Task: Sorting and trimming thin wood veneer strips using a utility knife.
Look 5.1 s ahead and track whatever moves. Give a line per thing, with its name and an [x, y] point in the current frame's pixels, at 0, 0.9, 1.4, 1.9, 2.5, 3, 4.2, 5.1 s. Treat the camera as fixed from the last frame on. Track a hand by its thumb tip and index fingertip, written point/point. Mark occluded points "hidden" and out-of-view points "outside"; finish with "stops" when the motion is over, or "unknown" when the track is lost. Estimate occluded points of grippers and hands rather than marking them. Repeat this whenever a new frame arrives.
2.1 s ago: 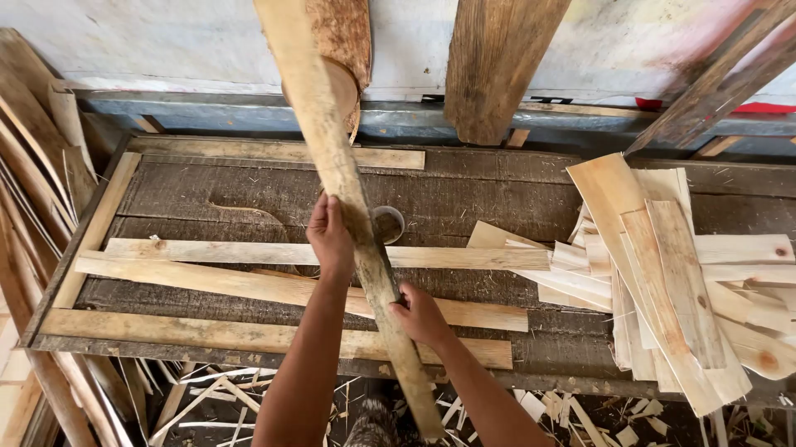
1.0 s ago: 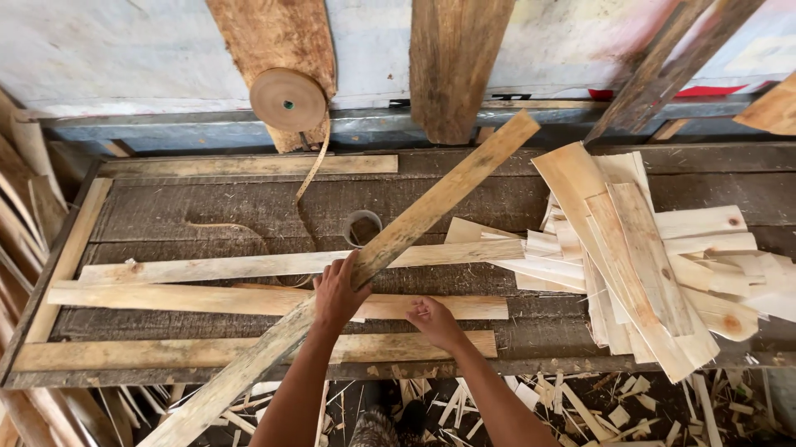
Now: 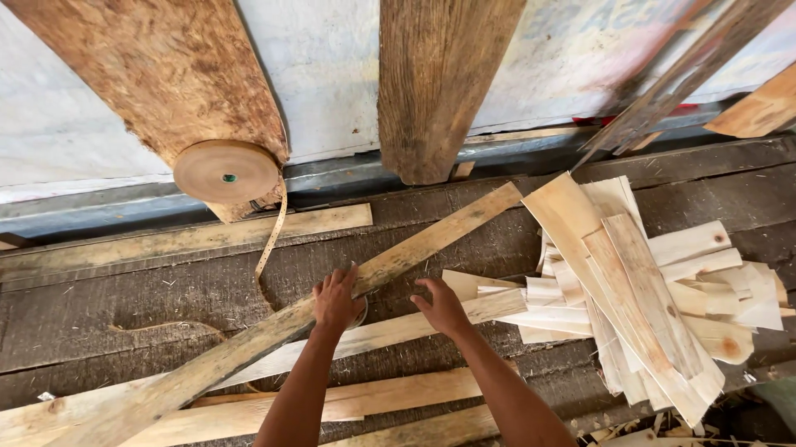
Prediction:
long veneer strip with dark stains: [311, 310] [367, 243] [420, 229] [464, 199] [521, 178] [542, 167] [545, 171] [551, 166]
left hand: [361, 302]/[353, 264] [411, 256]/[400, 216] [406, 256]/[397, 218] [418, 235]/[403, 192] [398, 223]/[396, 195] [389, 211]/[354, 193] [398, 223]/[376, 206] [433, 214]/[416, 199]
right hand: [413, 297]/[418, 281] [431, 244]/[423, 212] [473, 239]/[462, 203] [458, 222]/[447, 190] [435, 217]/[429, 182] [461, 205]/[452, 179] [464, 209]/[478, 188] [470, 206]/[487, 182]

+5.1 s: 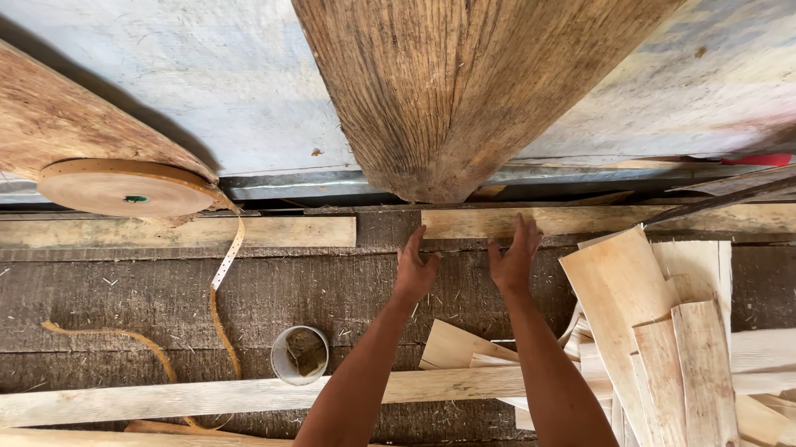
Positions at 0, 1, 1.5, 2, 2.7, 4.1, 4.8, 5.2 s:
long veneer strip with dark stains: [616, 219] [633, 214] [643, 216] [645, 214] [637, 221] [653, 220] [647, 215] [639, 217]
left hand: [439, 254]/[422, 225] [441, 233]/[430, 220] [462, 238]/[453, 227] [479, 235]/[470, 225] [444, 252]/[438, 235] [481, 242]/[474, 236] [485, 235]/[476, 236] [456, 234]/[454, 229]
right hand: [491, 240]/[520, 213] [501, 237]/[531, 216] [515, 240]/[547, 219] [522, 237]/[550, 219] [511, 244]/[538, 222] [521, 244]/[542, 224] [518, 245]/[532, 225] [501, 247]/[512, 227]

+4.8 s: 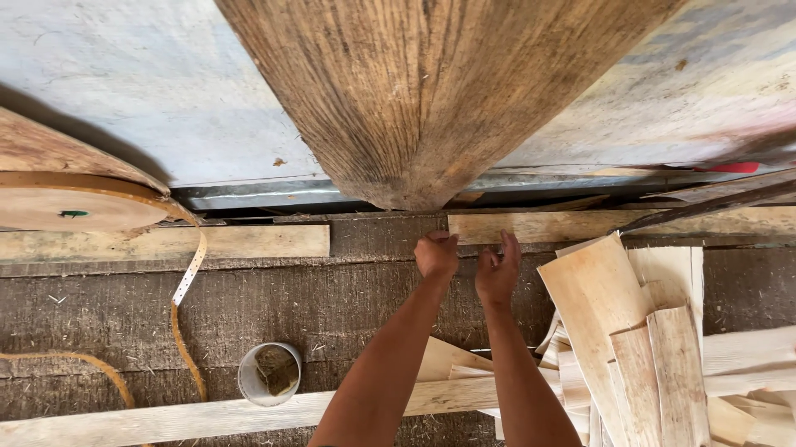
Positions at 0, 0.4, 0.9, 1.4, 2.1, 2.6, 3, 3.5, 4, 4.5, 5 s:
long veneer strip with dark stains: [616, 223] [608, 225] [535, 236] [522, 241] [522, 241] [525, 242] [524, 242] [522, 242] [525, 237] [508, 256] [508, 256]
left hand: [455, 238]/[447, 238] [426, 236]/[424, 231] [337, 249]/[334, 245] [308, 256]/[295, 253] [310, 256]/[301, 248] [311, 254]/[302, 248] [312, 254]/[303, 249] [319, 253]/[303, 248] [320, 254]/[303, 249] [313, 260]/[303, 244] [337, 398]/[338, 390]
right hand: [488, 250]/[502, 229] [470, 251]/[481, 231] [398, 257]/[401, 225] [378, 259]/[382, 227] [364, 257]/[371, 226] [366, 257]/[369, 224] [365, 257]/[365, 221] [363, 257]/[367, 227] [398, 257]/[420, 233] [408, 269]/[421, 245] [374, 412]/[376, 388]

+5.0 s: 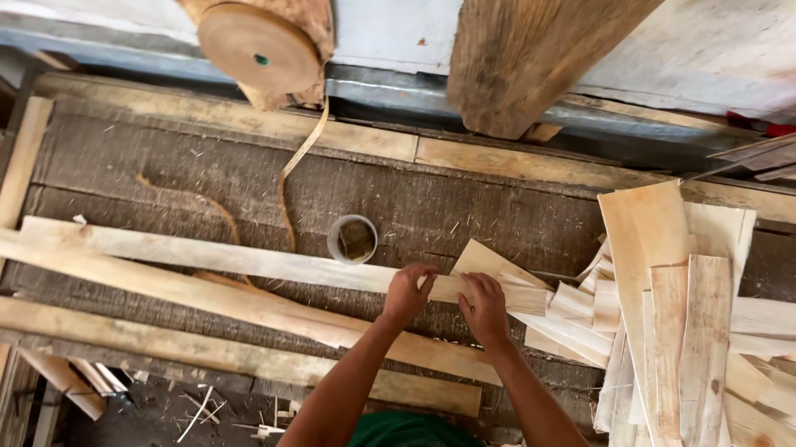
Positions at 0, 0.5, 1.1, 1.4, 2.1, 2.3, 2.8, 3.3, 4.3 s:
long pale veneer strip with a knot: [286, 267] [284, 283] [256, 312] [253, 314] [257, 310] [256, 320] [236, 352] [261, 367] [358, 381]
left hand: [432, 276]/[433, 270] [385, 325]/[389, 312] [367, 326]/[357, 298] [354, 338]/[356, 312] [351, 326]/[345, 296] [349, 321]/[338, 308] [377, 363]/[355, 355] [395, 377]/[374, 364] [503, 397]/[487, 362]
right hand: [460, 295]/[464, 275] [426, 312]/[432, 281] [419, 343]/[431, 324] [402, 351]/[410, 313] [417, 330]/[417, 323] [417, 336]/[420, 331] [438, 369]/[442, 368] [454, 386]/[460, 382] [598, 418]/[631, 409]

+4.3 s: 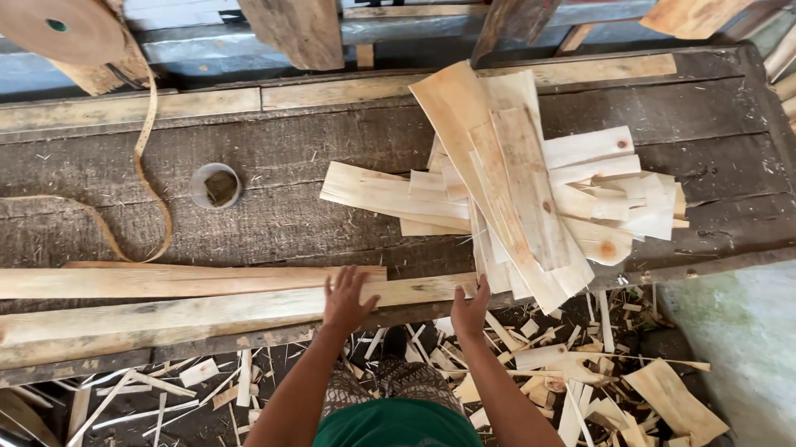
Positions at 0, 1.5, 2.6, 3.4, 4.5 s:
long pale veneer strip with a knot: [224, 310] [202, 317] [273, 313] [328, 306] [452, 294]
long tan veneer strip: [143, 282] [143, 282] [143, 282] [110, 284] [123, 290]
left hand: [378, 296]/[362, 272] [347, 314]/[344, 285] [338, 313]/[339, 291] [322, 328]/[315, 292] [330, 301]/[326, 297]
right hand: [457, 286]/[482, 270] [400, 293]/[401, 271] [352, 321]/[347, 293] [391, 295]/[393, 290] [439, 282]/[442, 279]

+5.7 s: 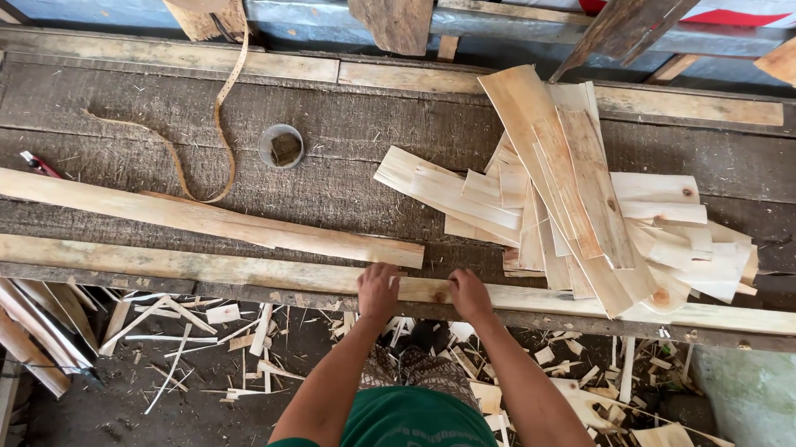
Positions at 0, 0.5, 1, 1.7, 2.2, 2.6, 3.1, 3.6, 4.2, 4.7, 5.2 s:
right hand: [449, 282]/[452, 280] [454, 282]/[462, 275] [456, 290]/[463, 278] [452, 293]/[458, 279] [452, 285]/[459, 278] [451, 284]/[458, 277] [451, 283]/[458, 272] [449, 284]/[456, 278] [444, 274]/[454, 272] [441, 277]/[447, 273] [432, 256]/[440, 252]

